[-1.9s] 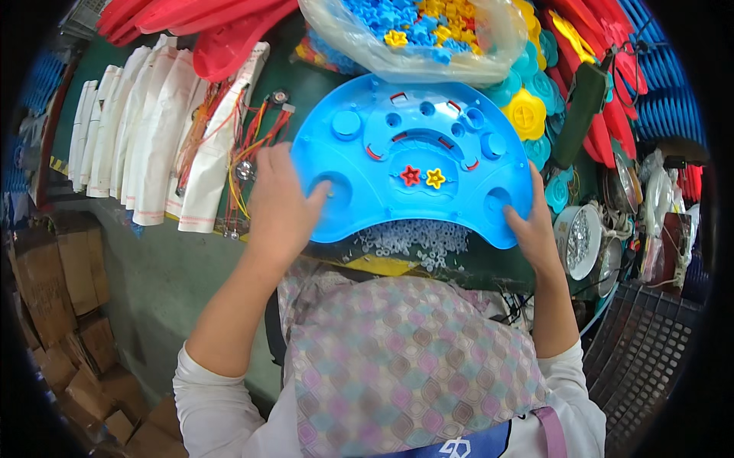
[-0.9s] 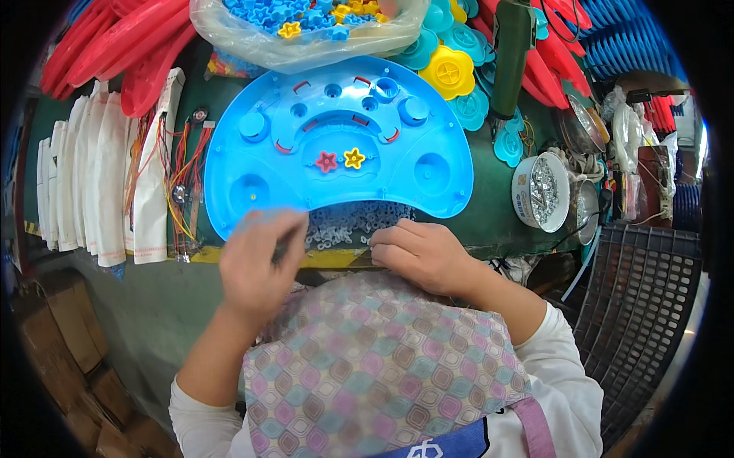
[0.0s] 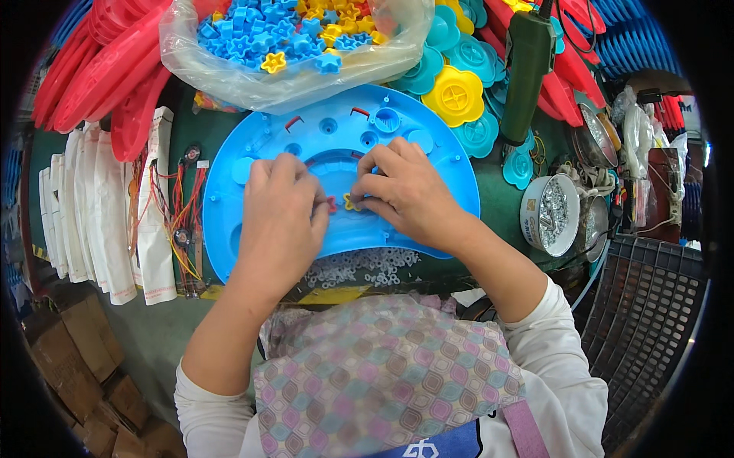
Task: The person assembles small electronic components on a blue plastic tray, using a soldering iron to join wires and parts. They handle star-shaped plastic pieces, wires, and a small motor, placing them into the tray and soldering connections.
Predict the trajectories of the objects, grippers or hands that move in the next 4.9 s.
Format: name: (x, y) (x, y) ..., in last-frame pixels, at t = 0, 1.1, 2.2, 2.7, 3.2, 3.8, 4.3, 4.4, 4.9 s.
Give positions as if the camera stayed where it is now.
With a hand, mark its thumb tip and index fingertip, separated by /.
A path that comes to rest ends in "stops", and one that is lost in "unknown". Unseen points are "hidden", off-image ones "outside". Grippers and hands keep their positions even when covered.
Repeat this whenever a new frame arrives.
wire harness with circuit board: (186, 192) (186, 192) (243, 238) (253, 238) (312, 193) (346, 202) (358, 186) (363, 188) (356, 196)
green electric screwdriver: (524, 78) (524, 78) (524, 78) (524, 78) (524, 78) (584, 87) (413, 314) (400, 300) (524, 253)
left hand: (317, 207)/(315, 198) (172, 181)/(152, 177) (235, 270)/(214, 241) (209, 255)/(203, 248) (305, 207)/(299, 191) (334, 211)/(333, 200) (332, 198)/(336, 197) (339, 198)/(341, 193) (335, 209)/(339, 196)
right hand: (362, 205)/(362, 198) (356, 185)/(356, 170) (245, 246)/(228, 231) (284, 241)/(277, 231) (464, 149)/(501, 118) (575, 108)/(593, 74) (384, 387)/(314, 237) (383, 382)/(316, 249) (581, 326)/(497, 143)

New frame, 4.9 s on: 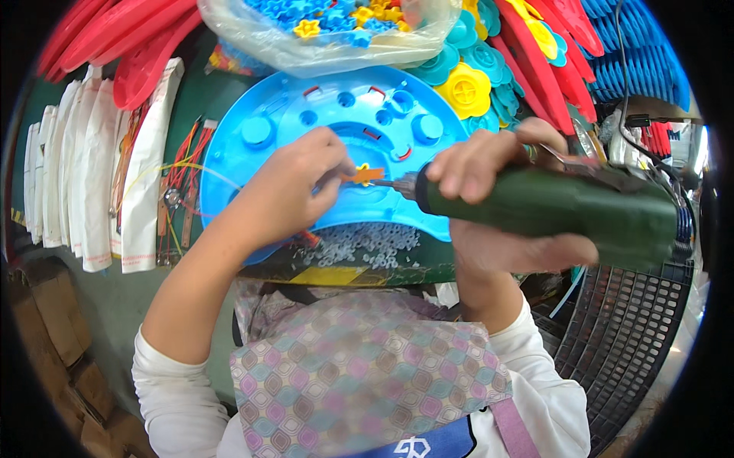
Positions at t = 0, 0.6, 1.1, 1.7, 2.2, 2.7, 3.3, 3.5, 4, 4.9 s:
wire harness with circuit board: (358, 176) (361, 178) (358, 177) (352, 179) (355, 173) (356, 170) (343, 171) (345, 169) (255, 206) (249, 204)
green electric screwdriver: (545, 208) (527, 163) (527, 165) (513, 170) (566, 255) (556, 270) (571, 258) (574, 253) (579, 230) (563, 181)
left hand: (338, 184)/(345, 172) (344, 193)/(352, 180) (346, 193)/(343, 179) (341, 186)/(339, 177) (339, 183)/(336, 172) (342, 184)/(345, 171) (390, 245)/(392, 234) (386, 241)/(391, 229) (374, 222)/(382, 208) (367, 184)/(360, 176)
right hand: (595, 283)/(522, 111) (586, 238)/(488, 86) (575, 246)/(463, 91) (502, 235)/(400, 102) (580, 323)/(520, 209) (553, 332)/(508, 217) (606, 324)/(566, 193) (607, 320)/(564, 186) (616, 309)/(567, 158) (591, 250)/(483, 112)

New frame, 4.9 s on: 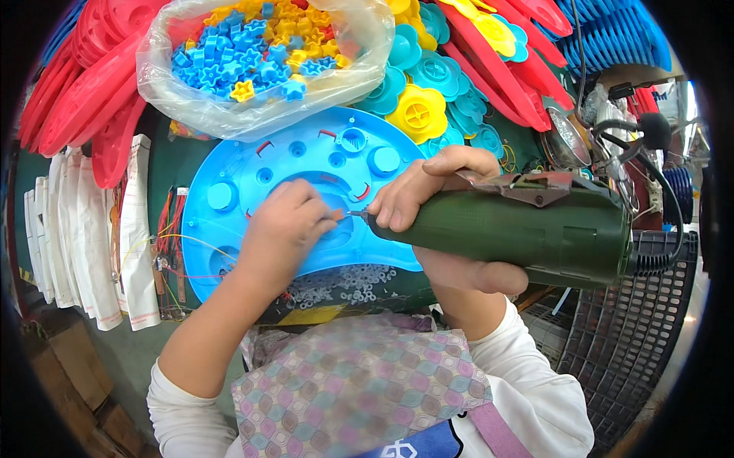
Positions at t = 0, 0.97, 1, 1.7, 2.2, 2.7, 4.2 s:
wire harness with circuit board: (227, 261) (320, 222) (318, 222) (287, 280) (283, 279) (288, 231) (223, 256)
green electric screwdriver: (505, 229) (468, 194) (463, 195) (375, 201) (359, 216) (421, 214) (420, 191)
left hand: (334, 225)/(325, 219) (320, 230)/(310, 223) (318, 230)/(306, 222) (287, 233)/(286, 215) (275, 263)/(264, 234) (281, 238)/(271, 232) (308, 225)/(303, 222)
right hand: (546, 295)/(422, 150) (468, 283)/(356, 139) (476, 284)/(355, 135) (366, 315)/(269, 155) (407, 315)/(268, 157) (521, 300)/(314, 132) (441, 302)/(303, 155)

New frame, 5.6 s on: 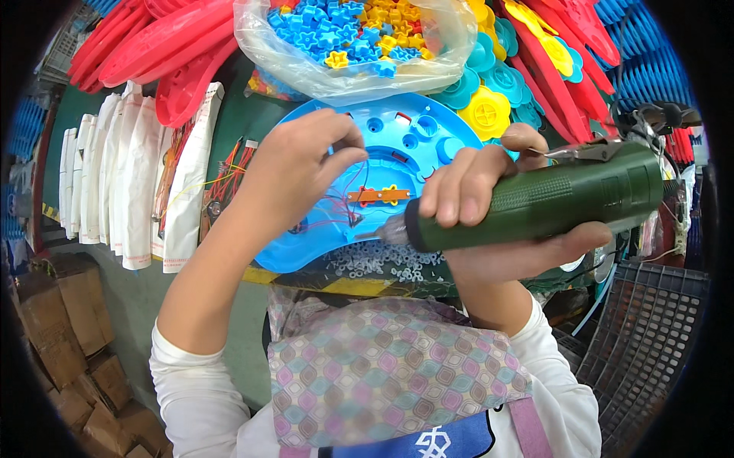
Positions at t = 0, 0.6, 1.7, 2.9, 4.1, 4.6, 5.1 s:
wire harness with circuit board: (367, 197) (334, 213) (391, 193) (345, 190) (341, 190) (359, 195) (359, 195)
green electric screwdriver: (533, 200) (494, 171) (571, 188) (635, 197) (624, 195) (639, 225) (632, 216)
white bowl of screws: (564, 238) (564, 238) (564, 238) (564, 238) (564, 238) (564, 238) (584, 183)
left hand: (357, 158)/(348, 146) (305, 234)/(293, 217) (341, 130)/(391, 108) (370, 130)/(383, 117) (370, 128)/(381, 120) (498, 232)/(530, 224) (549, 208)/(557, 207)
right hand: (609, 247)/(502, 108) (507, 205)/(422, 119) (603, 220)/(518, 130) (628, 177)/(628, 177) (606, 186)/(611, 184) (629, 203)/(632, 198) (622, 196)/(625, 194)

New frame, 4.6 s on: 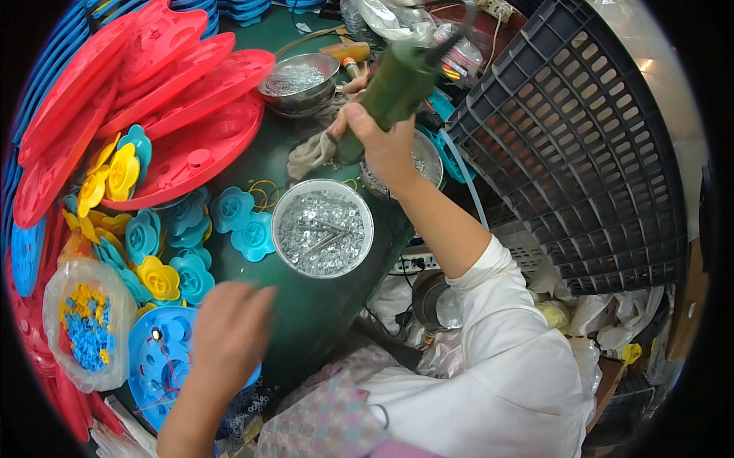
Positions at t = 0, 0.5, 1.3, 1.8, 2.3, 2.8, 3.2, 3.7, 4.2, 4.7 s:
green electric screwdriver: (390, 97) (383, 93) (363, 107) (344, 190) (233, 319) (210, 374) (217, 352) (209, 355) (188, 381) (159, 457)
white bowl of screws: (322, 229) (284, 168) (300, 109) stops
left hand: (264, 321)/(267, 294) (288, 231)/(289, 224) (286, 148)/(290, 129) (223, 350)/(215, 343) (235, 354)/(225, 348) (233, 363)/(224, 356) (238, 365)/(225, 363) (242, 362)/(227, 361) (240, 364)/(225, 364) (201, 425)/(187, 433)
right hand: (341, 108)/(349, 89) (340, 105)/(352, 89) (318, 126)/(345, 105) (363, 166)/(298, 144) (266, 316)/(184, 268) (233, 411)/(170, 321) (216, 387)/(183, 317) (210, 390)/(187, 324) (227, 422)/(161, 348) outside/(127, 430)

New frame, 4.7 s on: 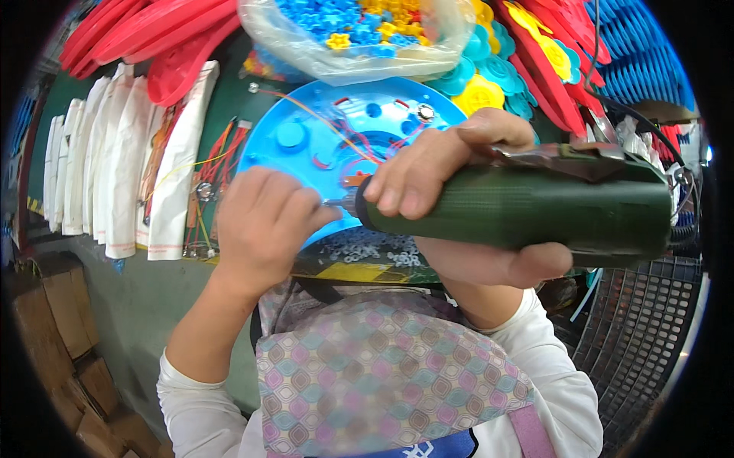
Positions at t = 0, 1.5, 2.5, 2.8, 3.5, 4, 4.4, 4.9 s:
green electric screwdriver: (516, 204) (607, 212) (643, 238) (630, 190) (633, 246) (638, 269) (638, 268) (631, 286)
white bowl of screws: (588, 155) (588, 155) (588, 155) (588, 155) (562, 189) (541, 142) (534, 136) (534, 136)
left hand: (325, 214)/(311, 202) (314, 182)/(311, 139) (543, 150)/(566, 137) (538, 120)/(556, 109) (549, 168)/(550, 154) (526, 120)/(529, 104) (532, 147)/(528, 140) (523, 162)/(526, 151)
right hand: (568, 307)/(464, 113) (640, 256)/(608, 156) (652, 235)/(649, 212) (636, 177)/(630, 167) (640, 274)/(638, 212) (641, 305)/(650, 238) (641, 306)/(649, 236) (628, 323)/(632, 256)

